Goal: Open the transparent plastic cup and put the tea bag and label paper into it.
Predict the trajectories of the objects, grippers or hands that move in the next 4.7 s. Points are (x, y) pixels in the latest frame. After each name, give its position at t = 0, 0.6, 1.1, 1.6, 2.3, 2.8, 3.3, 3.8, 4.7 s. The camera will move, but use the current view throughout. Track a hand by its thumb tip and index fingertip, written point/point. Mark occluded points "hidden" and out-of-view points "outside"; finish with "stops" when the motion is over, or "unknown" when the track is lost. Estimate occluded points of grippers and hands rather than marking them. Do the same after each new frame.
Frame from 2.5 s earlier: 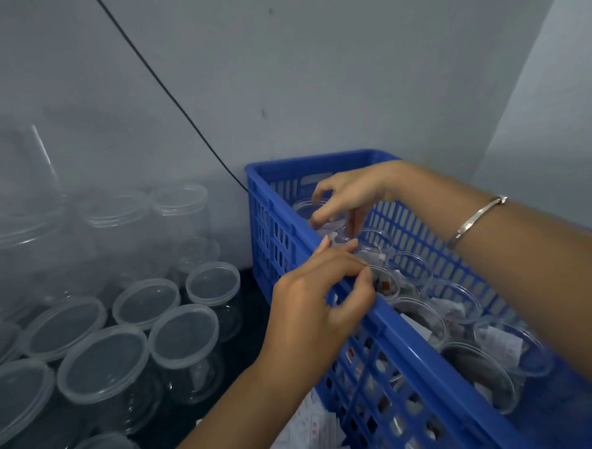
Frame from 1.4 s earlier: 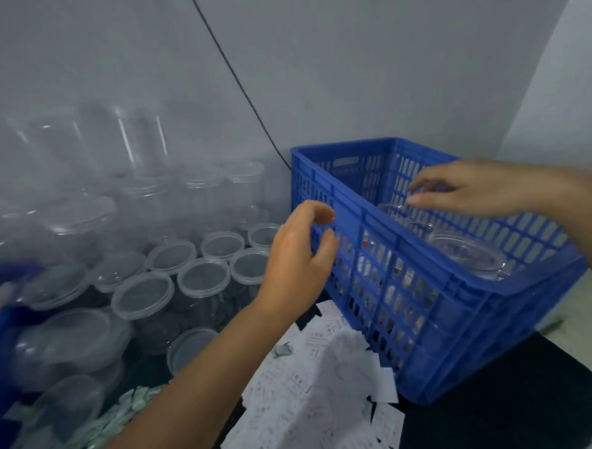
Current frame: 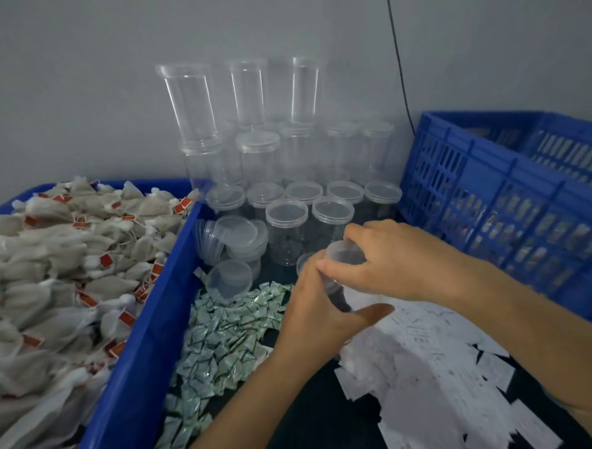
clear plastic jar: (342, 282) (307, 364) (316, 370) (315, 375) (319, 378) (321, 378) (305, 362) (308, 377) (297, 373)
clear plastic screw lid: (346, 254) (322, 359) (331, 370) (333, 367) (335, 371) (337, 368) (339, 292) (235, 222) (242, 231)
left hand: (396, 308)/(357, 250) (336, 417)/(316, 337) (343, 423)/(319, 341) (343, 425)/(322, 340) (344, 428)/(321, 341) (345, 432)/(324, 346) (318, 409)/(296, 331) (316, 419)/(289, 333) (313, 416)/(275, 327)
right hand: (317, 262)/(350, 258) (313, 416)/(289, 344) outside/(283, 321) (311, 392)/(289, 336) outside/(283, 334) (300, 405)/(285, 342) (317, 364)/(301, 285) (209, 236)/(227, 222) (302, 422)/(298, 352)

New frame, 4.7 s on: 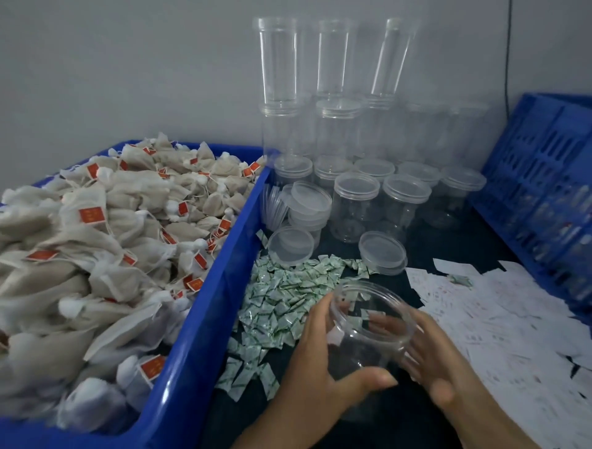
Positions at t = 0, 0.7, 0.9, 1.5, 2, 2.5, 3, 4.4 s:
clear plastic jar: (364, 341) (345, 339) stops
white tea bag with red tag: hidden hidden hidden (225, 199) (335, 338) stops
white tea bag with red tag: hidden hidden hidden hidden hidden hidden (225, 215) (360, 367)
left hand: (400, 375)/(354, 284) (219, 251)/(218, 247) (217, 253)/(215, 249) (228, 191)/(213, 190) (302, 235)/(300, 222) (209, 260)/(209, 258) (225, 184)/(227, 195) (200, 262)/(204, 259)
right hand: (387, 378)/(370, 318) (324, 398)/(353, 305) (323, 399)/(354, 302) (324, 399)/(360, 306) (324, 397)/(357, 311) (325, 401)/(359, 309) (328, 402)/(359, 307) (324, 393)/(355, 310)

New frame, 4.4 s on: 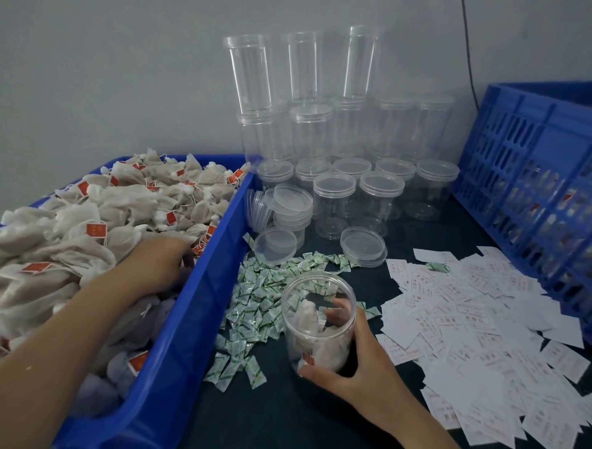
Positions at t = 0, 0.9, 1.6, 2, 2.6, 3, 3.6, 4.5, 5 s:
white tea bag with red tag: hidden hidden hidden (283, 219) (312, 321) (312, 320) (314, 323) hidden hidden
white tea bag with red tag: hidden hidden hidden hidden hidden hidden (307, 261) (331, 319) (331, 319)
left hand: (187, 266)/(191, 264) (276, 235)/(282, 232) (194, 248)/(194, 247) (261, 211)/(263, 198) (196, 250)/(196, 243) (183, 251)/(186, 266) (302, 246)/(310, 256) (361, 328)/(316, 267) (356, 326)/(311, 269)
right hand: (297, 375)/(326, 299) (297, 374)/(323, 301) (294, 373)/(323, 295) (295, 374)/(322, 298) (297, 375)/(323, 298) (297, 375)/(323, 299) (297, 373)/(321, 298) (350, 308)/(352, 285) (354, 306)/(357, 305)

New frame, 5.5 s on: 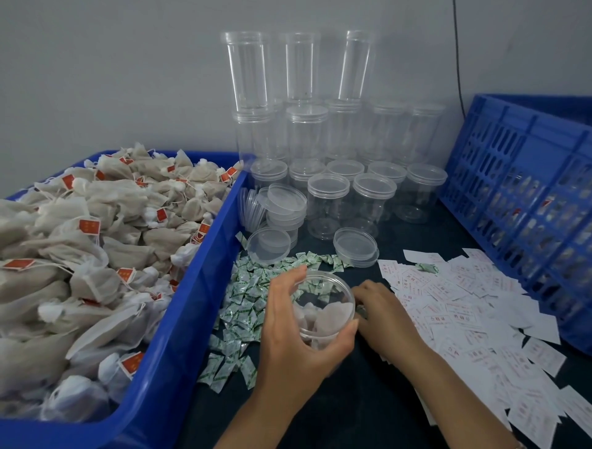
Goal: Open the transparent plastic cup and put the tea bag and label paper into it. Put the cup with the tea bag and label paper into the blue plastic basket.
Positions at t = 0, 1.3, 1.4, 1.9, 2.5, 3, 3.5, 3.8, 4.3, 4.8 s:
clear plastic jar: (321, 321) (318, 319) (319, 319) (321, 319) (330, 323) (328, 322) (365, 271) (515, 168) outside outside
white label paper: hidden (392, 315) (392, 315) (390, 313) (337, 311) (335, 310) (378, 258) (548, 141) hidden hidden
left hand: (355, 322)/(312, 268) (353, 324)/(309, 269) (354, 323)/(309, 269) (354, 321)/(311, 271) (362, 325)/(319, 272) (368, 330)/(319, 267) (397, 301)/(354, 234) (541, 199)/(505, 131) outside outside
right hand: (342, 309)/(341, 305) (377, 293)/(379, 286) (383, 311)/(387, 291) (391, 317)/(386, 315) (322, 297)/(330, 297) (328, 280)/(332, 263) (348, 309)/(350, 221) (506, 155)/(488, 132) outside outside

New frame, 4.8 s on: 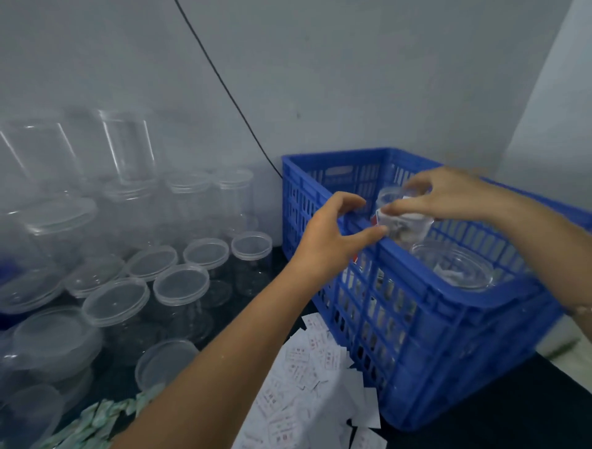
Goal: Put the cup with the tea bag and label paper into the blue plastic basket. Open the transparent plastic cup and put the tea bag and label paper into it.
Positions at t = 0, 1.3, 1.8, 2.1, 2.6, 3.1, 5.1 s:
clear plastic jar: (187, 311) (187, 311) (182, 312) (165, 317) outside outside outside
clear plastic screw lid: (181, 283) (181, 283) (176, 282) (152, 284) outside outside outside
left hand: (384, 227)/(368, 204) (175, 279)/(185, 259) (136, 305)/(139, 289) (172, 331)/(141, 281) outside outside outside
right hand: (378, 210)/(405, 201) (183, 277)/(191, 255) (153, 297)/(182, 270) (118, 314)/(161, 259) outside/(74, 429) outside outside

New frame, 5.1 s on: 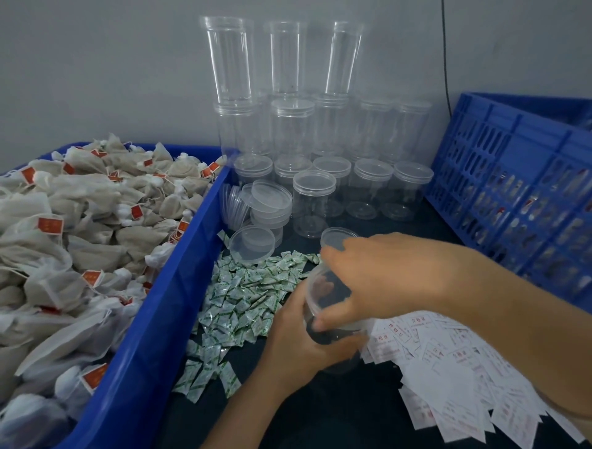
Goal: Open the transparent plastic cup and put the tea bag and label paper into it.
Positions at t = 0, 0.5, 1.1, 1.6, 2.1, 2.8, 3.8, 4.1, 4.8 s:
clear plastic jar: (337, 331) (335, 334) (331, 331) (336, 322) (300, 301) (297, 297) (289, 326) (284, 333) (283, 334)
clear plastic screw lid: (335, 294) (336, 295) (336, 295) (339, 265) (302, 221) (264, 188) (270, 191) stops
left hand: (365, 340)/(339, 278) (364, 341)/(341, 292) (362, 345)/(338, 284) (363, 340)/(341, 285) (326, 329)/(295, 268) (328, 329)/(293, 259) (225, 203)/(233, 176) (174, 235)/(181, 230) (227, 196)/(223, 215)

